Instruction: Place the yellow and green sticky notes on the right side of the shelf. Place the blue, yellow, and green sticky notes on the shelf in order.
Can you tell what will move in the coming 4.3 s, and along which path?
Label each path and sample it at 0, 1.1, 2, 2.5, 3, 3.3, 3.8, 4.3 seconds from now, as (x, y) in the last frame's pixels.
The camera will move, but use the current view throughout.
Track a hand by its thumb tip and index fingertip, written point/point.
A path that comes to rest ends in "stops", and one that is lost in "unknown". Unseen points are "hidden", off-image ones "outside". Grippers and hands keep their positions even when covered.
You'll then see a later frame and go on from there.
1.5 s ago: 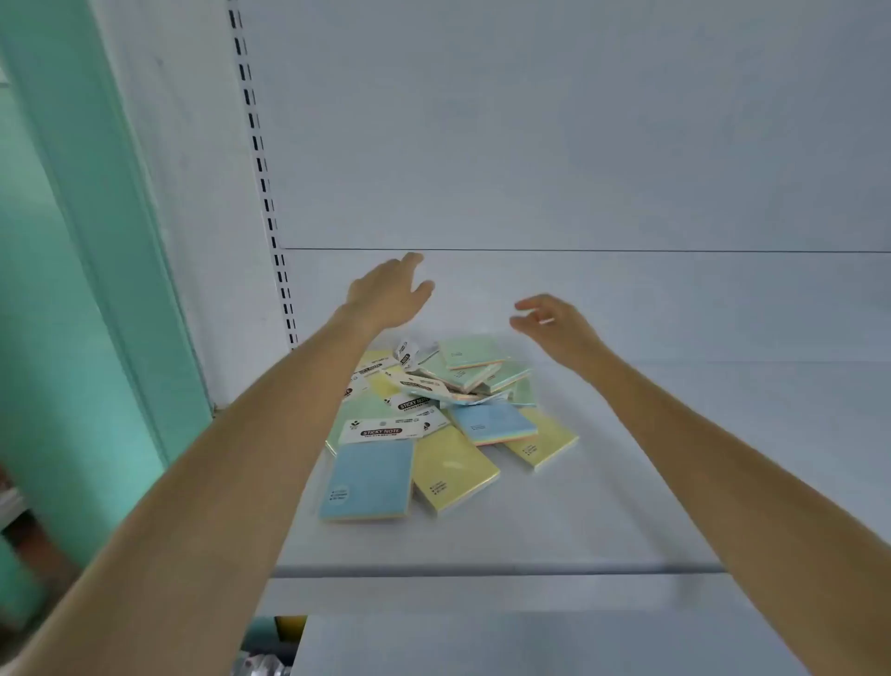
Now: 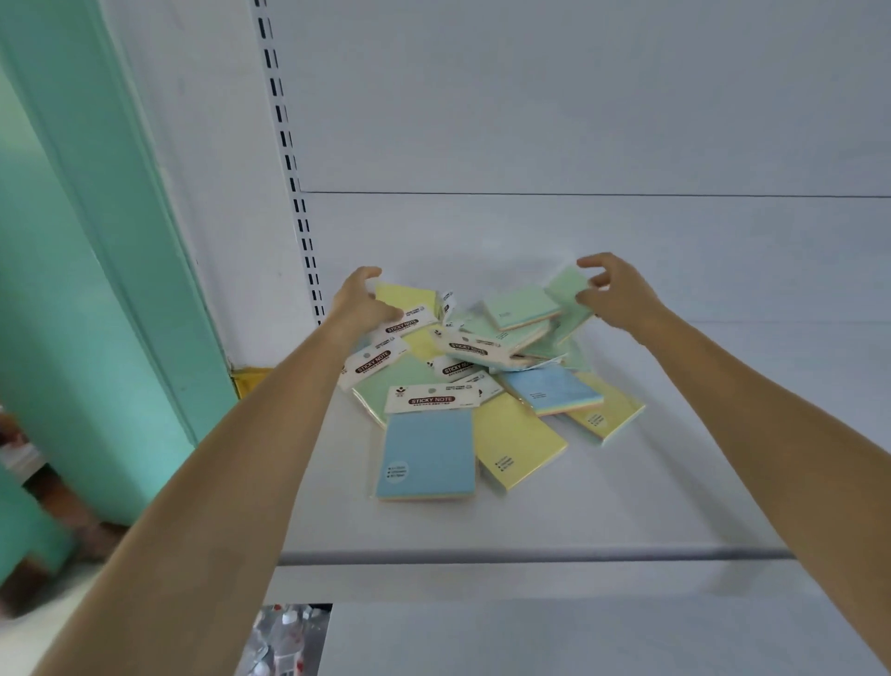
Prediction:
yellow sticky note pack: (406, 300) (727, 298) outside outside outside outside outside outside
green sticky note pack: (564, 302) (865, 323) outside outside outside outside outside outside
left hand: (403, 315)/(379, 272) (695, 286)/(682, 258) outside outside outside outside outside (708, 370)/(660, 341)
right hand: (579, 294)/(578, 265) outside outside outside outside outside outside (799, 396)/(748, 359)

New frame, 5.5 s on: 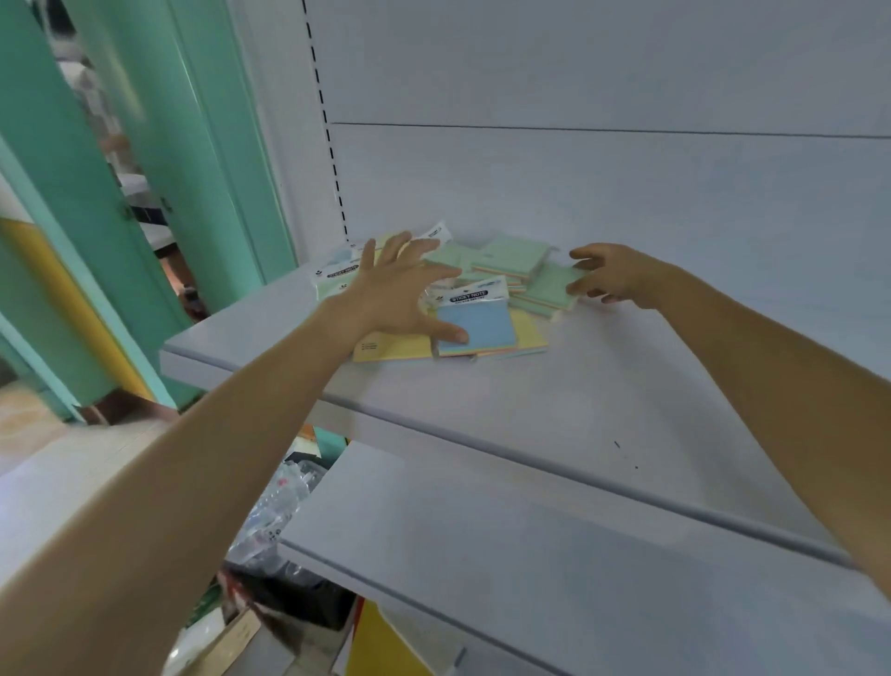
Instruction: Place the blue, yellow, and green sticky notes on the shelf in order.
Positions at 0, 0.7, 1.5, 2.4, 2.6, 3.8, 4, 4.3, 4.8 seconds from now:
blue sticky note pack: (475, 319) (508, 329) (589, 330) outside outside outside stops
green sticky note pack: (551, 286) (597, 289) (747, 361) outside outside outside outside outside outside
left hand: (465, 337)/(459, 268) (485, 335)/(487, 309) (563, 333)/(573, 312) outside outside outside outside outside outside
right hand: (567, 291)/(567, 257) (630, 300)/(627, 275) (798, 372)/(771, 331) outside outside outside outside outside outside

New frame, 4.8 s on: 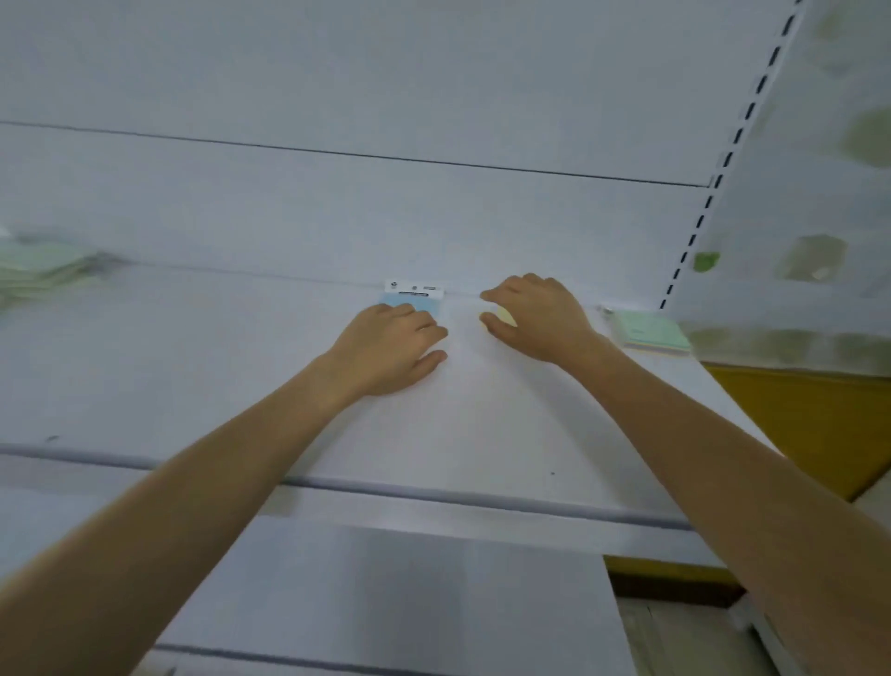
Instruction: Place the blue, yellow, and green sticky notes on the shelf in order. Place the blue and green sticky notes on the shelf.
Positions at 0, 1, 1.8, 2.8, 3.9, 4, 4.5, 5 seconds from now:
blue sticky note pack: hidden hidden hidden outside outside outside (226, 258) (393, 293)
green sticky note pack: (4, 254) (4, 254) (4, 254) outside (17, 221) (41, 233) (317, 297) (481, 333)
left hand: (432, 365)/(415, 363) outside outside outside outside outside (195, 250)/(211, 231) (366, 282)/(380, 276)
right hand: (485, 312)/(482, 289) outside/(44, 231) (18, 255)/(55, 242) (16, 255)/(46, 229) (96, 242)/(102, 212) (119, 253)/(129, 224) (377, 310)/(383, 278) (534, 352)/(528, 314)

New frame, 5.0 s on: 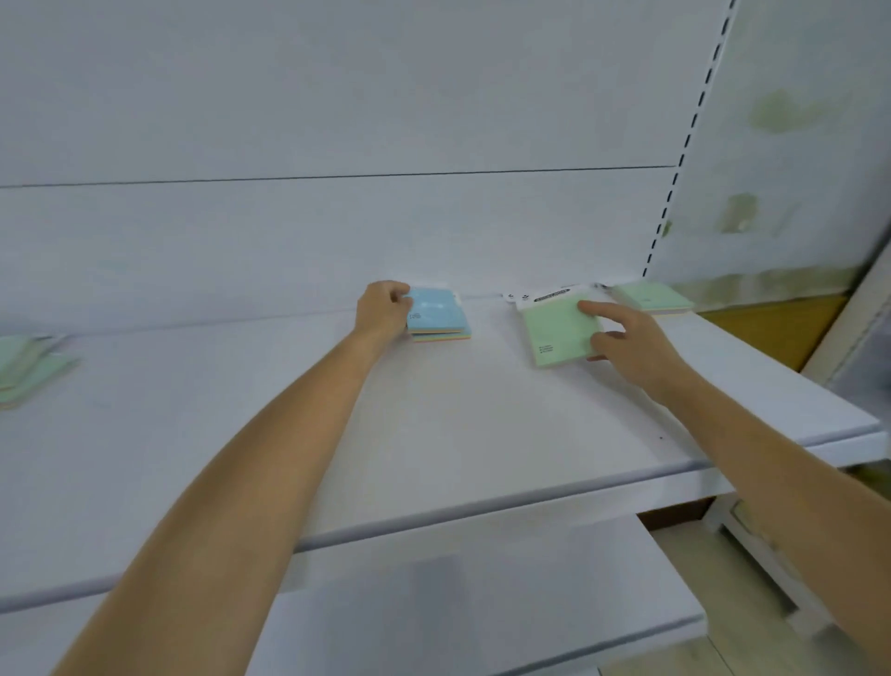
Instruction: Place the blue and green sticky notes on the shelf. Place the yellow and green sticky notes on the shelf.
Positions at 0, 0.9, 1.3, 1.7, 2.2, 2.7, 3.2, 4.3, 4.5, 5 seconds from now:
green sticky note pack: (561, 328) (642, 278) stops
left hand: (406, 302)/(414, 293) (642, 362)/(632, 337) (635, 367)/(628, 342) (619, 361)/(611, 339) (498, 342)/(476, 325) outside outside outside outside outside
right hand: (597, 336)/(577, 303) (678, 281)/(664, 265) (671, 286)/(652, 289) (658, 283)/(641, 282) (480, 286)/(460, 269) (50, 368)/(47, 336) outside outside outside (46, 354)/(46, 334)

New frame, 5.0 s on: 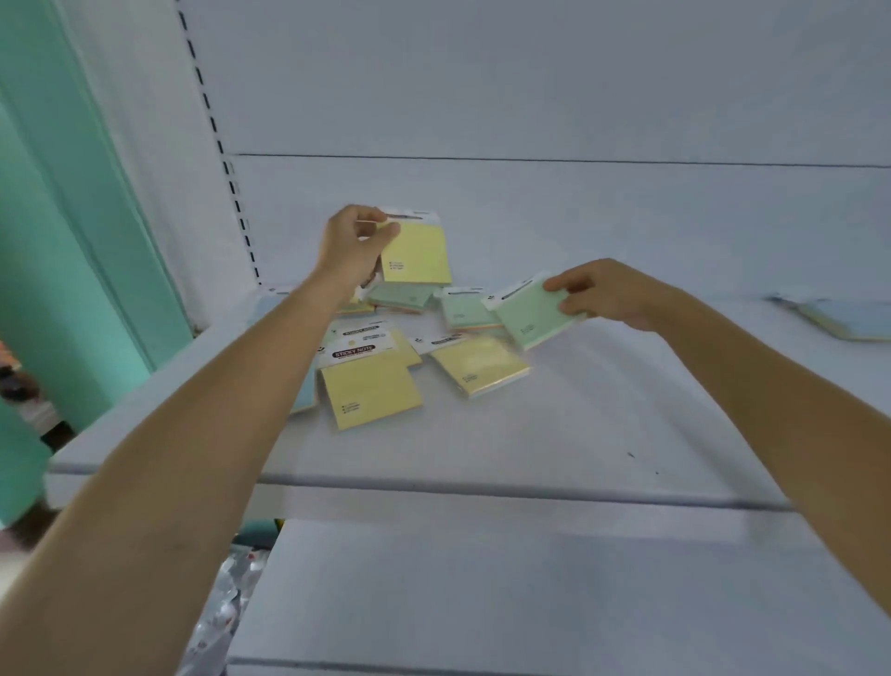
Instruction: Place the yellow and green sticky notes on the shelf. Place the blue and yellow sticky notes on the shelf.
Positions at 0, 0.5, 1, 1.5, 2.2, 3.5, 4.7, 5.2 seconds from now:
yellow sticky note pack: (414, 251) (704, 296) outside outside outside stops
green sticky note pack: (535, 312) (855, 342) outside outside outside outside stops
yellow sticky note pack: (477, 362) (477, 362) (477, 362) (477, 362) (477, 362) (477, 362) (472, 355) (468, 344)
left hand: (395, 223)/(390, 221) (677, 283)/(690, 261) outside outside outside outside/(865, 341) (253, 322)/(242, 305) (274, 317)/(255, 298)
right hand: (566, 305)/(546, 287) outside/(889, 306) outside outside outside outside/(888, 297) (450, 362)/(451, 320) (471, 340)/(462, 315)

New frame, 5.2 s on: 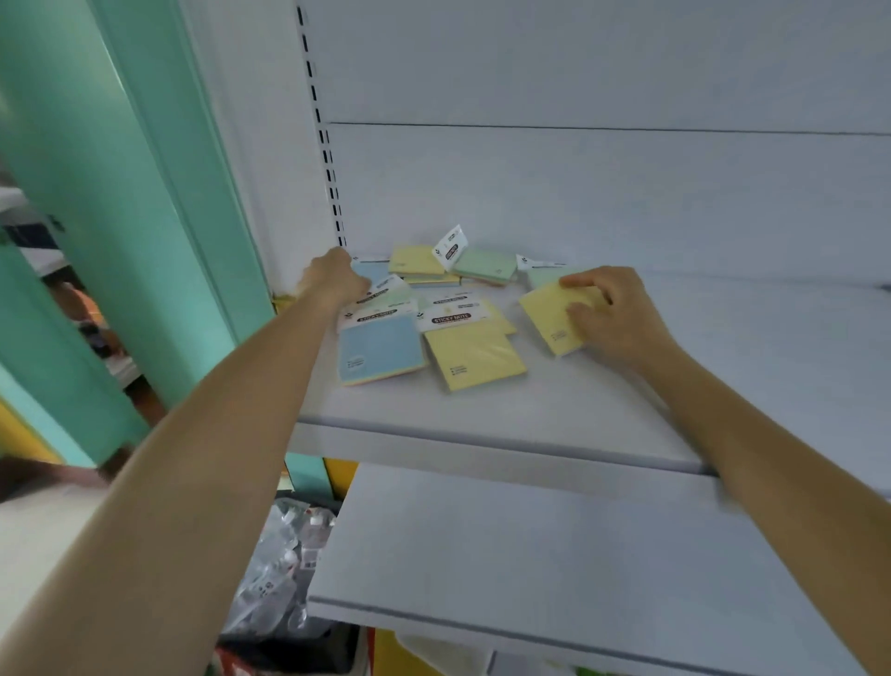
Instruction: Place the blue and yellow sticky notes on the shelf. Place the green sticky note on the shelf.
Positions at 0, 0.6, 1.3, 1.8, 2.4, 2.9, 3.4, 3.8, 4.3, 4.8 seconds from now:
blue sticky note pack: (369, 269) (346, 261) (580, 223) outside outside outside stops
yellow sticky note pack: (562, 316) (562, 298) (745, 260) outside outside outside outside outside outside outside
left hand: (364, 283)/(344, 265) (325, 257)/(335, 246) (562, 232)/(573, 199) outside outside outside outside outside outside (846, 349)/(803, 319)
right hand: (567, 312)/(555, 288) (597, 299)/(578, 273) (751, 287)/(744, 240) outside outside outside outside outside outside outside/(845, 255)

